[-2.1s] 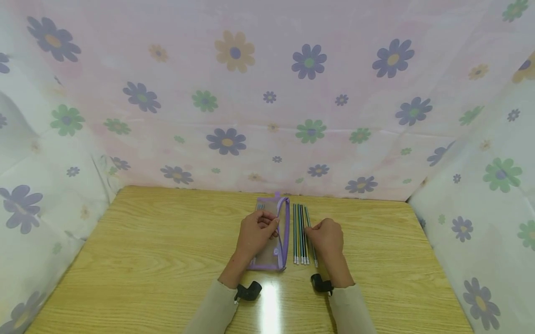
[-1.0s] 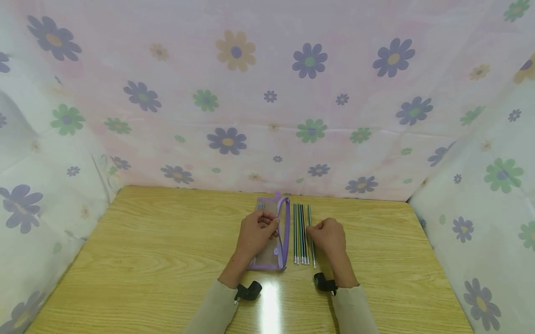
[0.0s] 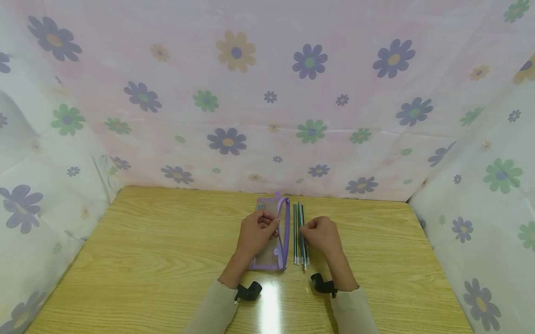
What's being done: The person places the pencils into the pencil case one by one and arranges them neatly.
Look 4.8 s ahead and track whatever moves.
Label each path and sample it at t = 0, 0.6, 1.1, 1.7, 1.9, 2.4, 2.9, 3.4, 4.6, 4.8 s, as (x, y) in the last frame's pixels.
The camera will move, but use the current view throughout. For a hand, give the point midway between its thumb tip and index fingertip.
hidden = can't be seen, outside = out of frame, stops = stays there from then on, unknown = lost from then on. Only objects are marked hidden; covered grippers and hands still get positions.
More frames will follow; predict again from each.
blue-green striped pencil: (302, 235) (295, 233) (290, 233) (286, 235) (283, 235) hidden hidden hidden hidden hidden
right hand: (297, 232) (291, 232) (285, 229) (282, 227) (280, 227) (283, 226) (292, 223) (299, 224) (302, 229) (302, 229)

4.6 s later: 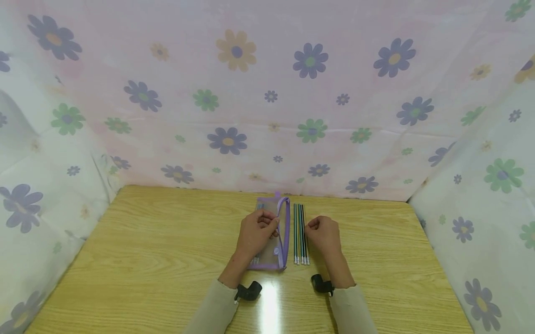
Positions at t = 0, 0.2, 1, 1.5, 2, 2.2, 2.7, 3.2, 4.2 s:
yellow striped pencil: (306, 234) (306, 234) (310, 237) (313, 237) (313, 237) (312, 237) (305, 236) (298, 234) (289, 233)
right hand: (303, 228) (302, 229) (304, 236) (307, 237) (306, 237) (304, 236) (300, 236) (294, 233) (284, 228)

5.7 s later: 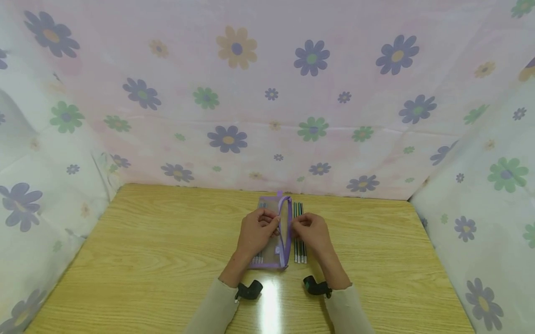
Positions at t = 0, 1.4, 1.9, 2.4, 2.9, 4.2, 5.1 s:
dark striped pencil: (303, 233) (308, 236) (309, 237) (307, 236) (301, 234) (289, 232) hidden
right hand: (287, 223) (302, 235) (305, 236) (302, 235) (295, 233) (284, 230) (279, 227)

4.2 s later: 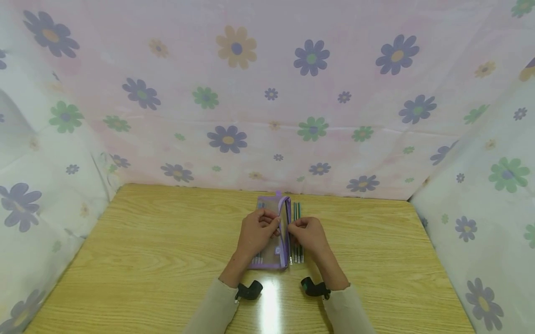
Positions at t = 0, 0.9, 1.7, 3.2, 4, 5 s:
right hand: (284, 230) (279, 227) (296, 225) (297, 236) (298, 237) (287, 231)

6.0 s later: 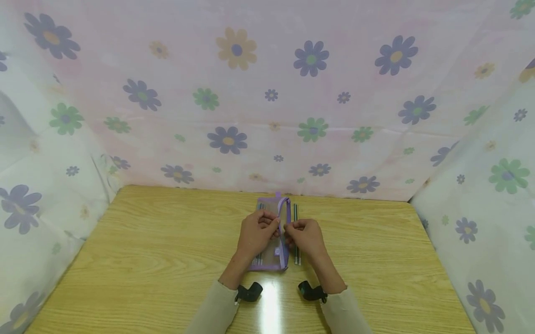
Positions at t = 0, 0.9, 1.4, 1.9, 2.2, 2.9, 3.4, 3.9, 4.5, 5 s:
yellow striped pencil: (298, 234) (298, 234) (298, 234) (303, 237) (303, 237) (297, 235) (290, 235) (286, 236) (284, 237) (281, 237)
right hand: (280, 228) (292, 228) (294, 233) (297, 240) (297, 240) (292, 235) (286, 234) (281, 232) stops

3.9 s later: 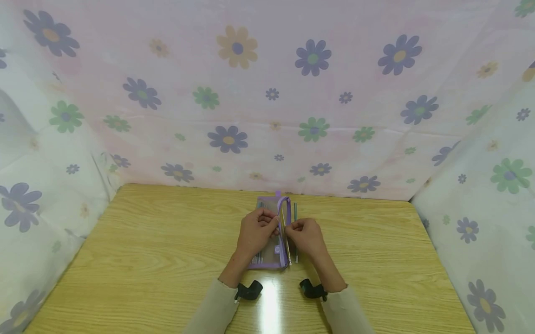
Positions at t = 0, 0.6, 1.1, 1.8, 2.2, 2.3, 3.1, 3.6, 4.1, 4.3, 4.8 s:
right hand: (281, 232) (279, 231) (278, 229) (278, 228) (289, 227) (291, 229) (294, 239) (294, 235) (289, 233) (287, 232) (282, 230)

